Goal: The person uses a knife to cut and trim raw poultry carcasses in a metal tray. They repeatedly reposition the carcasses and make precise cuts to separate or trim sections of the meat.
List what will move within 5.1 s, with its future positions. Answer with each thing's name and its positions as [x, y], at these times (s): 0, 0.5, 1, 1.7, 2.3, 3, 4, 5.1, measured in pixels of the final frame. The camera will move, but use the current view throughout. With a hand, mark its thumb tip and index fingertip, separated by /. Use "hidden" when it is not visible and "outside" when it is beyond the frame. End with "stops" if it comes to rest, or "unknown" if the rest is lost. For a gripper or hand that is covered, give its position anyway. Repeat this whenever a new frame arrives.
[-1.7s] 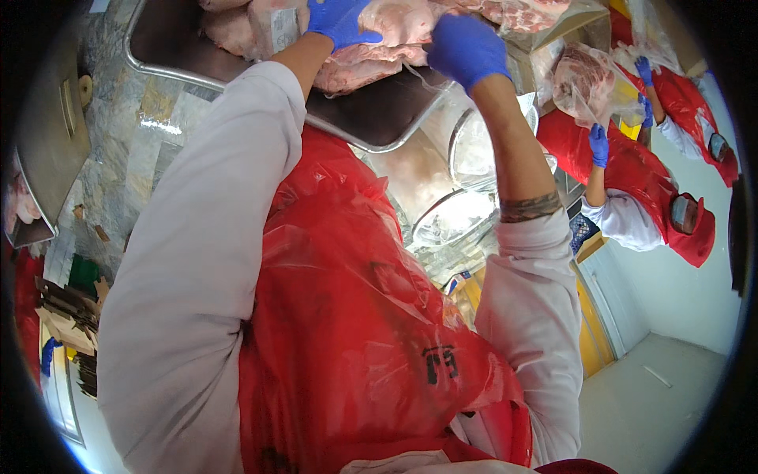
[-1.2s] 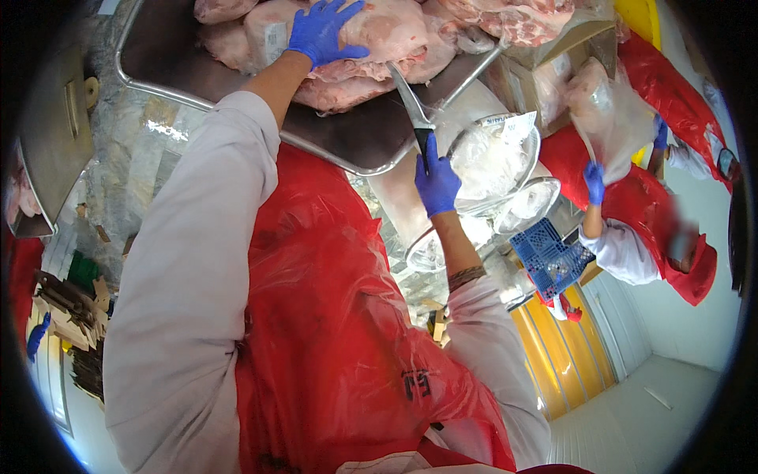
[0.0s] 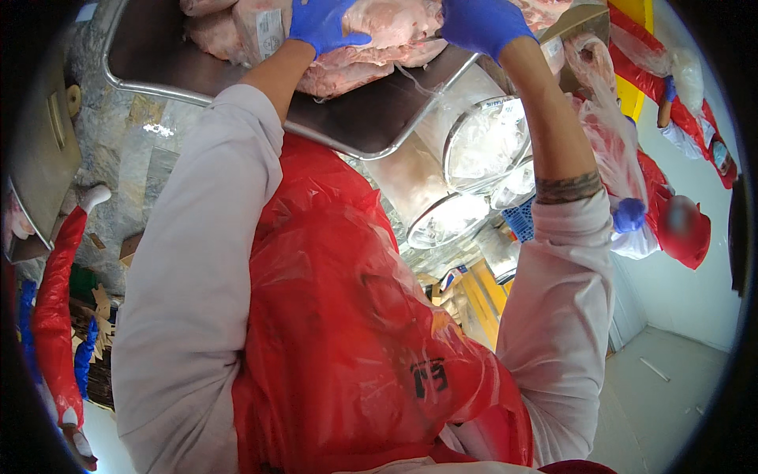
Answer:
black-handled knife: [441, 32] [446, 80] [429, 99] [453, 62] [440, 41] [436, 82] [405, 105] [383, 142]
left hand: [365, 38]/outside [366, 39]/outside [364, 40]/outside [363, 39]/outside [364, 40]/outside [368, 42]/outside [349, 28]/outside [394, 34]/[406, 36]
right hand: [459, 28]/[463, 22] [459, 110]/[462, 95] [429, 134]/[440, 114] [479, 76]/[480, 67] [462, 40]/[471, 38] [443, 119]/[445, 94] [390, 149]/[402, 125] [375, 177]/[387, 163]

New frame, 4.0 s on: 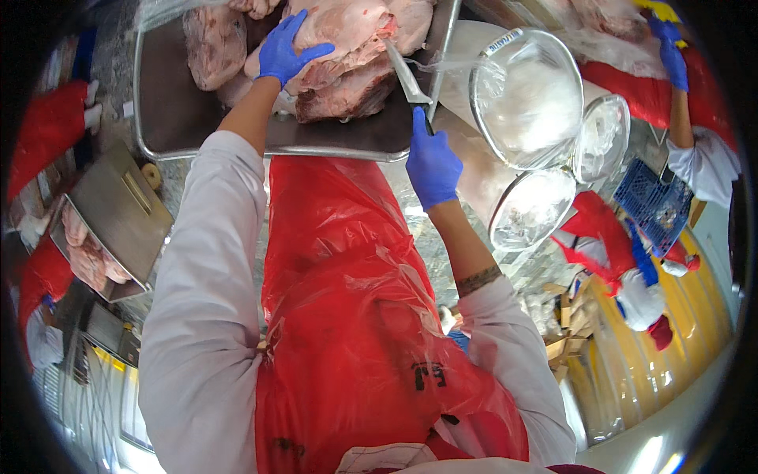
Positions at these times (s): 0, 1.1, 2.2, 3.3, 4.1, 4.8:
black-handled knife: [413, 91] [412, 138] [418, 162] [460, 215] [481, 203] [470, 238]
strip of clear plastic wrap: [444, 65] [444, 65] [429, 125] [415, 59] hidden hidden
left hand: [327, 46]/[305, 12] [357, 30]/[372, 26] [486, 115]/[500, 98] [429, 69]/[444, 61] [442, 71]/[457, 38] [430, 120]/[444, 78]
right hand: [420, 142]/[419, 112] [415, 177]/[426, 159] [416, 193]/[428, 173] [451, 236]/[454, 221] [469, 224]/[473, 207] [462, 250]/[473, 237]

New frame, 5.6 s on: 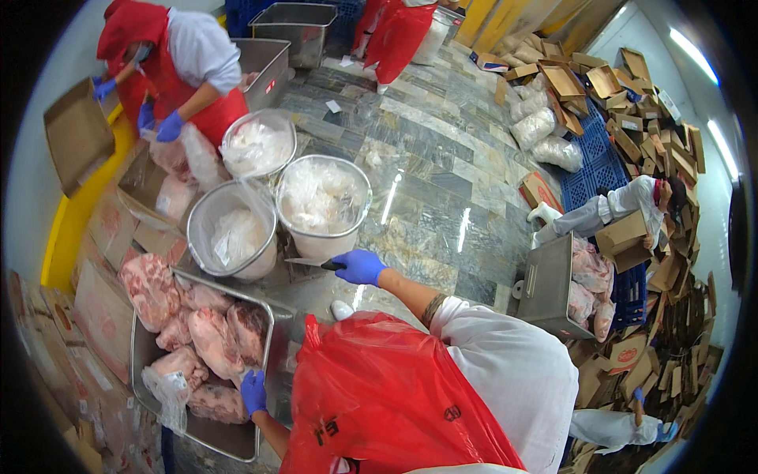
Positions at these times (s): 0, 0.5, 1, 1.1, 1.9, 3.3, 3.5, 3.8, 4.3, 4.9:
black-handled knife: [321, 264] [349, 242] [363, 243] [366, 243] [345, 258] [202, 323] [198, 311] [197, 311] [197, 309] [220, 318]
left hand: [261, 373]/[253, 371] [282, 363]/[281, 365] [254, 320]/[254, 324] [259, 316]/[258, 322] [316, 401]/[322, 407] [220, 343]/[207, 357] [218, 340]/[205, 353] [213, 344]/[204, 356] stops
right hand: [339, 273]/[333, 264] [362, 249]/[357, 244] [370, 250]/[365, 244] [373, 252]/[367, 246] [360, 258]/[350, 250] [199, 320]/[197, 315] [193, 306]/[189, 298] [186, 299]/[183, 295] [192, 301]/[190, 301] [227, 308]/[223, 306]

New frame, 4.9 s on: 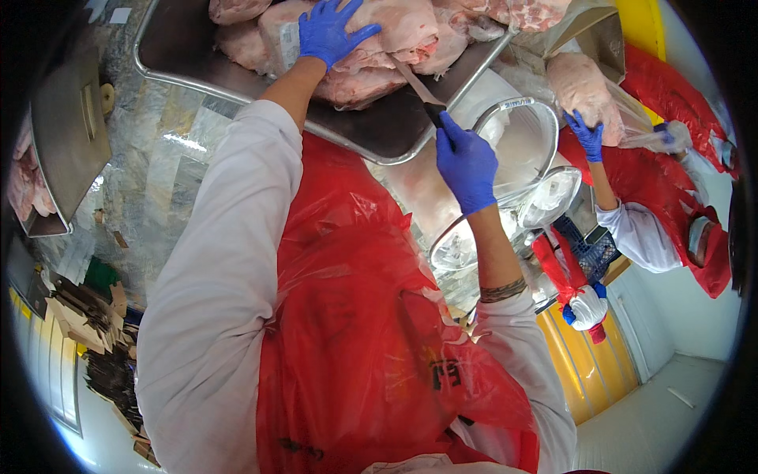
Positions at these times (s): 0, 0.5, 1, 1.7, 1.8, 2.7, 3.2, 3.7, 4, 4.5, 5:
black-handled knife: [426, 98] [414, 75] [448, 42] [466, 92] [471, 108] [449, 117] [425, 91] [456, 51] [435, 35] [449, 119] [435, 152]
left hand: [378, 27]/outside [375, 29]/[361, 0] [368, 24]/[360, 1] [361, 22]/[356, 3] [363, 28]/[356, 12] [358, 46]/[353, 42] [341, 34]/[324, 13] [351, 16]/[347, 1] [355, 23]/[346, 5] [363, 40]/[361, 32] [382, 57]/[378, 53]
right hand: [441, 132]/[444, 115] [418, 101]/[424, 91] [478, 40]/[487, 35] [501, 115]/[507, 104] [497, 138]/[506, 127] [465, 145]/[474, 137] [442, 116]/[446, 110] [490, 57]/[494, 47] [477, 42]/[489, 30] [471, 151]/[485, 142] [447, 186]/[464, 175]

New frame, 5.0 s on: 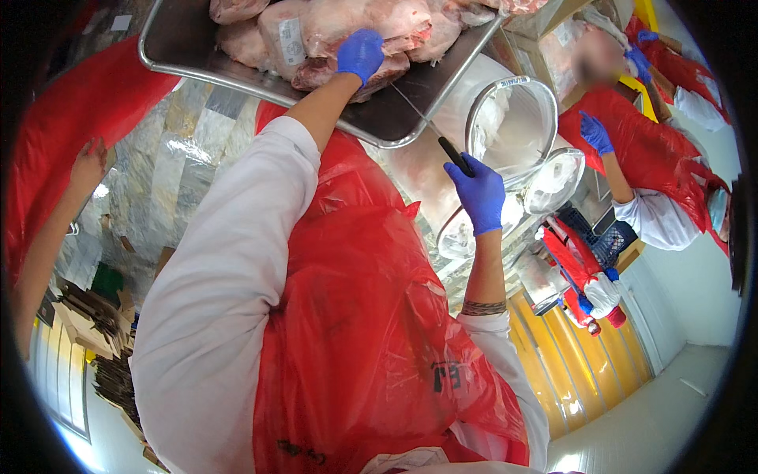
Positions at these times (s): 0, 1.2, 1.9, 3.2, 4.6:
black-handled knife: [436, 134] [416, 65] outside [446, 76] [409, 0]
large pale raw meat carcass: [370, 23] [370, 23] [356, 19] [370, 21] [354, 26]
right hand: [450, 165]/[466, 156] [429, 93]/[427, 81] outside [474, 102]/[469, 86] outside

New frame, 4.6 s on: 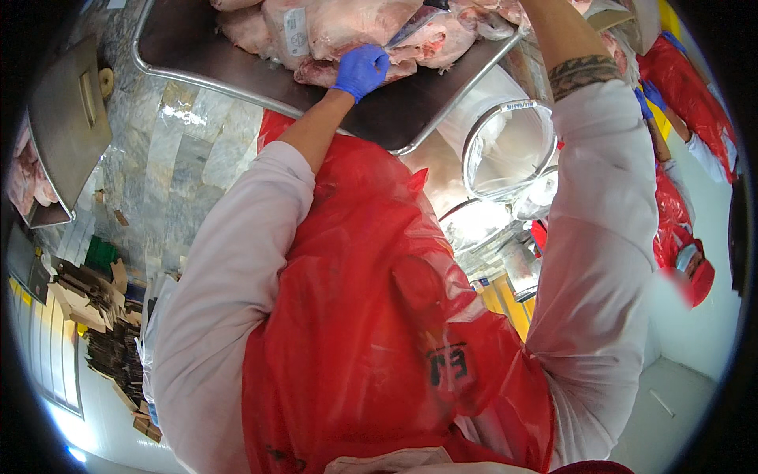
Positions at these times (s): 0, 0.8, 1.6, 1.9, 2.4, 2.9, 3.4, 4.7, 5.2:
black-handled knife: [424, 9] [414, 106] [439, 83] [431, 87] [437, 54] [418, 14] [456, 96] [430, 9] [444, 103]
large pale raw meat carcass: [362, 25] [381, 22] [378, 20] [380, 21] [379, 24] [361, 24] [378, 20] [377, 19] [382, 23]
left hand: [387, 58]/[383, 59] [382, 53]/[374, 52] [384, 52]/[376, 54] [385, 53]/[377, 53] [386, 54]/[381, 55] [389, 59]/[384, 60] [385, 65]/[379, 63] [361, 16]/outside [359, 14]/outside
right hand: outside [441, 126]/[437, 116] [465, 119]/[463, 102] [451, 129]/[448, 101] [470, 67]/[468, 58] outside [478, 122]/[479, 102] outside [470, 127]/[476, 120]

